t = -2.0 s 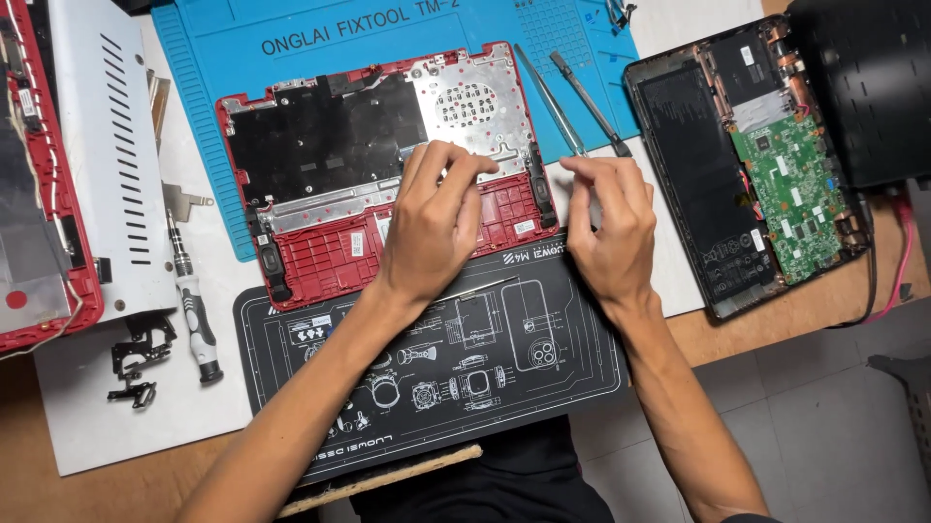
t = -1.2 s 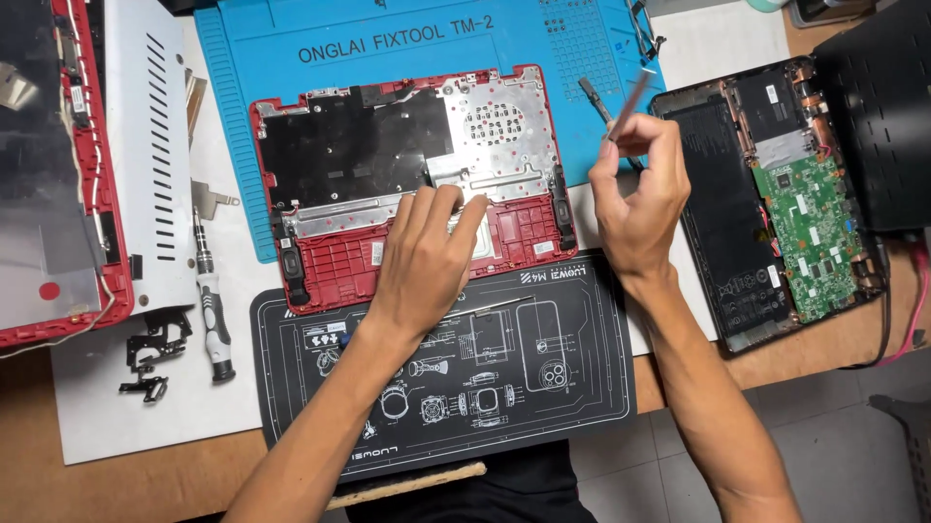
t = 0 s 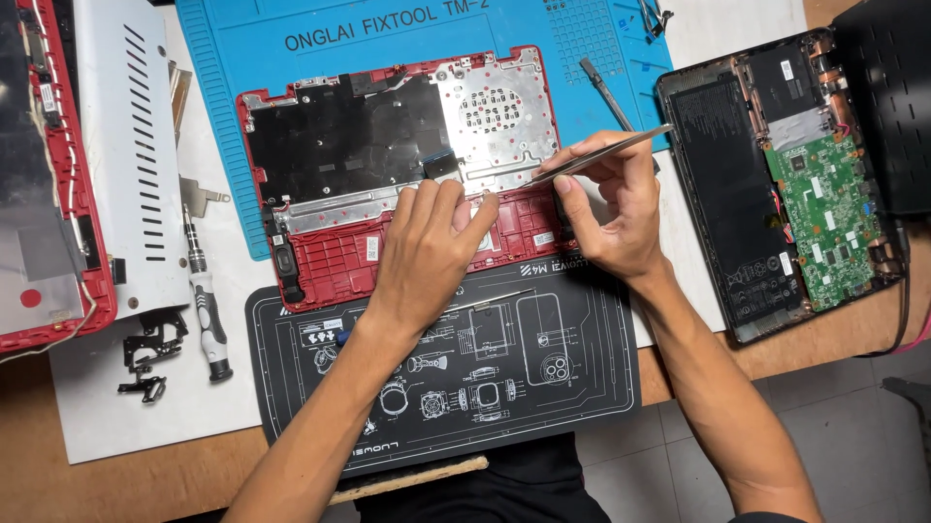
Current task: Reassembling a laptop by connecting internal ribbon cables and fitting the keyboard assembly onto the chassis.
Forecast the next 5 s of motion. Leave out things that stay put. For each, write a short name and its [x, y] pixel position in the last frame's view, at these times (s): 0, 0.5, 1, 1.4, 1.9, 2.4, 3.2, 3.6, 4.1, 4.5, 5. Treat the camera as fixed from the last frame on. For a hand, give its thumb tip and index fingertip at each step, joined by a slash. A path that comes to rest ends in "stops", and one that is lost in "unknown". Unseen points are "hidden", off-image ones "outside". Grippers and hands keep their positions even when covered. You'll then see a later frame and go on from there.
metal tweezers: [598, 155] [587, 159] [583, 165] [577, 175] [575, 176] [578, 169] [553, 167] [539, 166] [535, 178] stops
left hand: [466, 202]/[488, 202] [466, 201]/[492, 202] [464, 198]/[487, 196] [453, 194]/[468, 194] [447, 208]/[467, 196] [451, 211]/[473, 201] [422, 210]/[440, 202] stops
right hand: [560, 177]/[578, 152] [554, 178]/[572, 153] [547, 182]/[566, 160] [542, 188]/[567, 168] [538, 188]/[561, 171] [540, 183]/[562, 167] [523, 185]/[539, 166] [512, 181]/[524, 167] [503, 191]/[518, 178] [501, 196]/[516, 183] [507, 189]/[520, 178]

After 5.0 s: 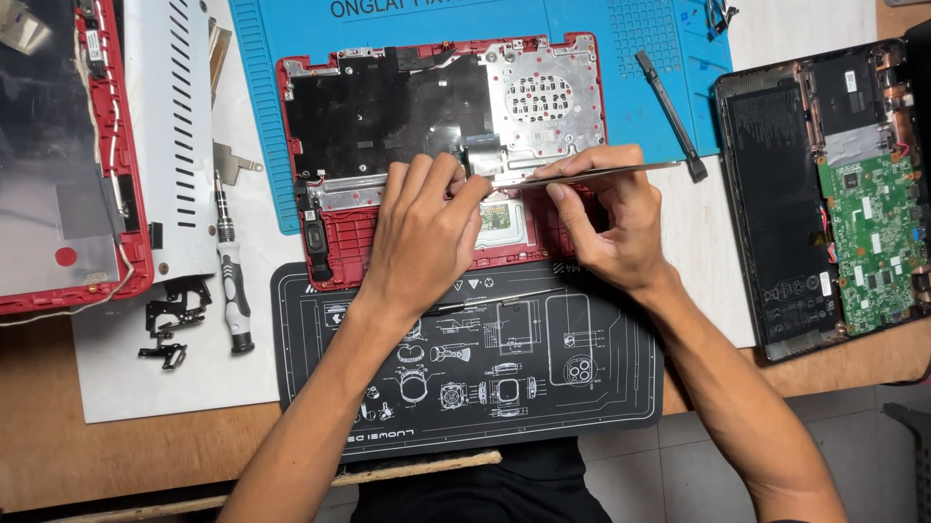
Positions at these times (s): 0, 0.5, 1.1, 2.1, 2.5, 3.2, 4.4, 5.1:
metal tweezers: [591, 176] [590, 176] [584, 182] [581, 187] [581, 179] [587, 181] [580, 194] [507, 231]
left hand: [467, 199]/[483, 198] [468, 203]/[484, 201] [472, 187]/[484, 188] [482, 187]/[480, 189] [482, 190]/[482, 190] [475, 193]/[482, 191] [430, 175]/[455, 166] [386, 197]/[393, 196]
right hand: [555, 183]/[570, 173] [553, 185]/[569, 172] [548, 191]/[564, 179] [544, 195]/[562, 180] [543, 189]/[556, 174] [547, 190]/[565, 175] [536, 198]/[552, 187] [482, 214]/[496, 225]

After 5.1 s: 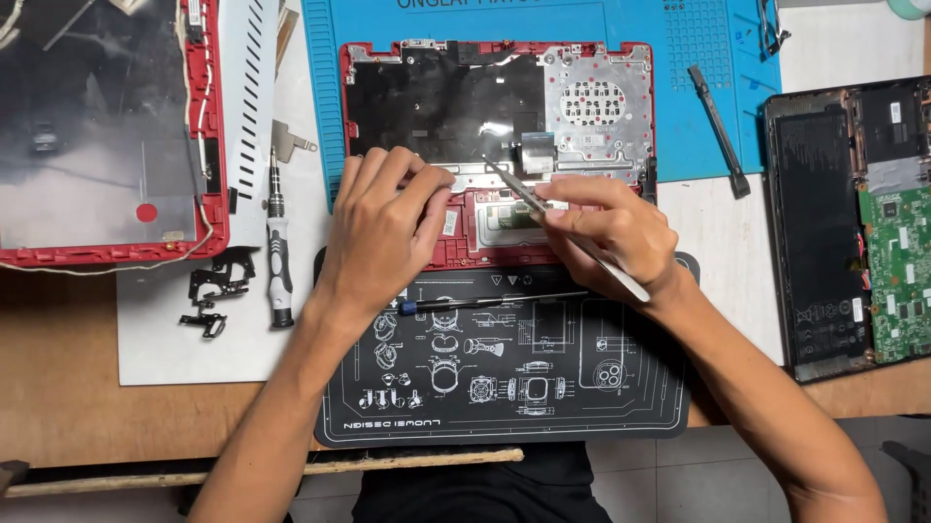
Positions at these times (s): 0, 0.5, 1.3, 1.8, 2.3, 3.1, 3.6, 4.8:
metal tweezers: [564, 228] [564, 250] [496, 229] [494, 229] [489, 227] [480, 227] stops
left hand: [441, 187]/[449, 187] [445, 200]/[446, 198] [436, 205]/[449, 200] [444, 207]/[457, 202] [438, 205]/[447, 202] [425, 204]/[432, 202] [425, 203]/[435, 206] [409, 186]/[425, 187]
right hand: [540, 210]/[555, 222] [547, 239]/[550, 221] [496, 235]/[483, 196] [491, 234]/[480, 195] [487, 234]/[481, 197] [482, 233]/[471, 197] [483, 232]/[467, 200] [484, 235]/[458, 198]

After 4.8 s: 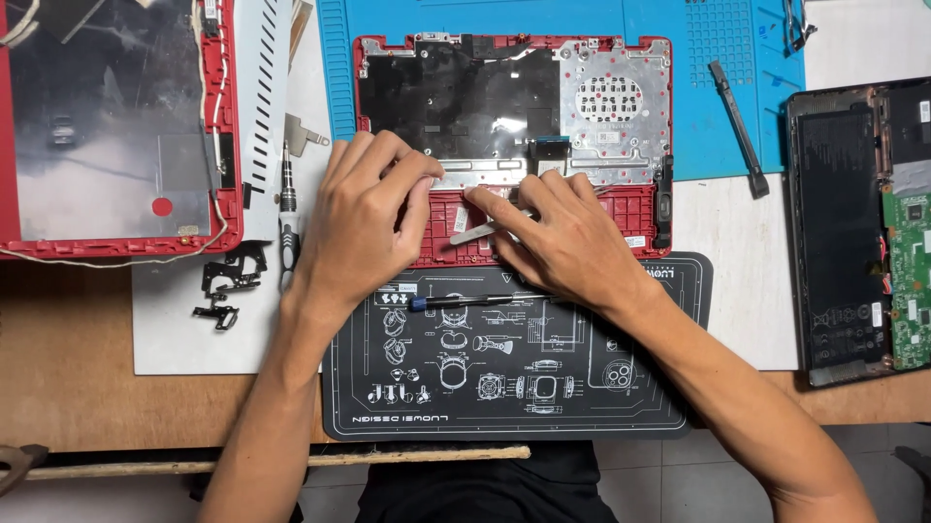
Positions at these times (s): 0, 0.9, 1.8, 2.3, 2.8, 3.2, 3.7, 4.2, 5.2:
metal tweezers: [492, 228] [518, 265] [552, 296] [685, 132] [733, 99] [745, 142] stops
small black ribbon cable: [793, 25] [793, 25] [793, 25] [793, 25] [793, 25] [793, 25] [793, 25] [802, 19] [479, 185]
left hand: [422, 179]/[437, 180] [363, 164]/[390, 173] [360, 149]/[390, 138] [369, 170]/[394, 144] [374, 169]/[399, 148] [371, 168]/[400, 137] [370, 166]/[400, 136] [394, 165]/[420, 145] [466, 183]/[466, 198]
right hand: [496, 229]/[471, 191] [516, 270]/[503, 265] [515, 306]/[515, 273] [650, 130]/[652, 111] [704, 122]/[716, 97] [703, 101]/[716, 78] [740, 86]/[758, 62] [766, 90]/[781, 62] [515, 237]/[498, 213]

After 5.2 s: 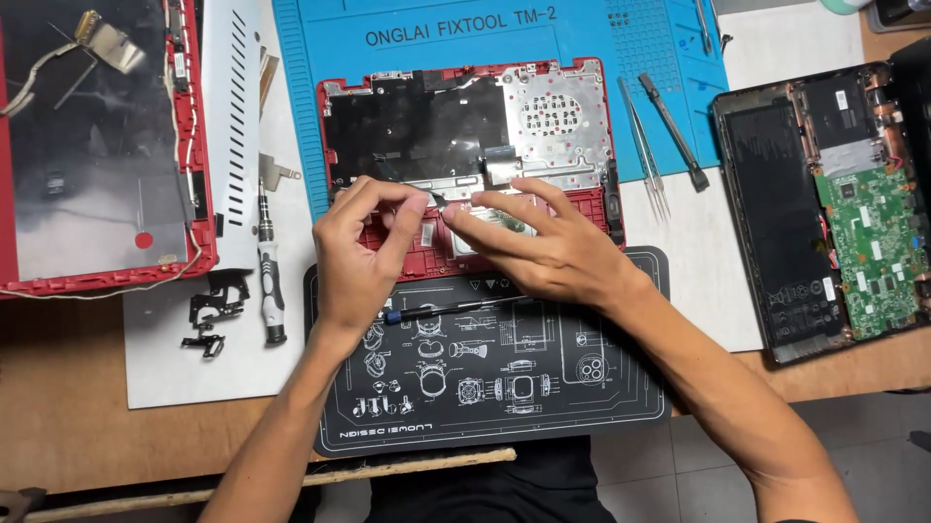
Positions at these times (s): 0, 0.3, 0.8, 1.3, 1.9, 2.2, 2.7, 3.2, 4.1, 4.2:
small black ribbon cable: [435, 200] [423, 202] [416, 208] [493, 209] [495, 161] [482, 170] [479, 176] [477, 181] [472, 197] [471, 195]
left hand: [418, 199]/[421, 212] [421, 194]/[429, 206] [439, 202]/[444, 210] [482, 231]/[466, 202] [487, 239]/[492, 218] [488, 241]/[493, 219] [467, 234]/[474, 231] [472, 236]/[475, 234] [464, 229]/[471, 228] [461, 227]/[468, 224]
right hand: [473, 245]/[454, 224] [471, 244]/[454, 242] [486, 235]/[476, 219] [506, 194]/[504, 192] [516, 173]/[513, 172] [503, 185]/[507, 187] [504, 185]/[504, 186] [499, 196]/[501, 190] [496, 201]/[491, 188] [496, 202]/[490, 188]

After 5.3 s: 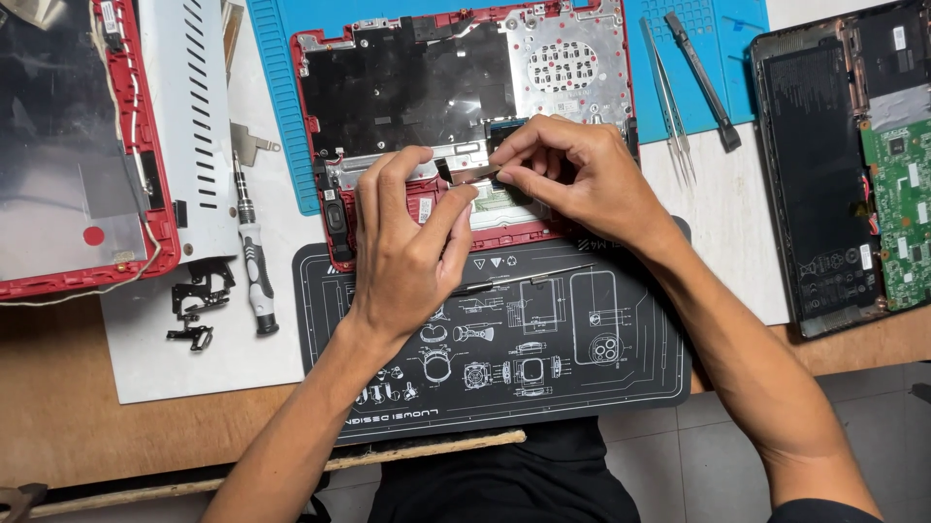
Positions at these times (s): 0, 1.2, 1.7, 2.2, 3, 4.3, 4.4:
left hand: [458, 204]/[467, 197] [469, 211]/[478, 199] [487, 213]/[500, 193] [484, 209]/[503, 186] [487, 220]/[499, 193] [481, 214]/[483, 199] [481, 217]/[481, 201]
right hand: [498, 176]/[493, 163] [498, 176]/[492, 169] [494, 173]/[492, 172] [497, 171]/[489, 159] [493, 173]/[483, 167] [520, 158]/[507, 147] [521, 160]/[514, 149]

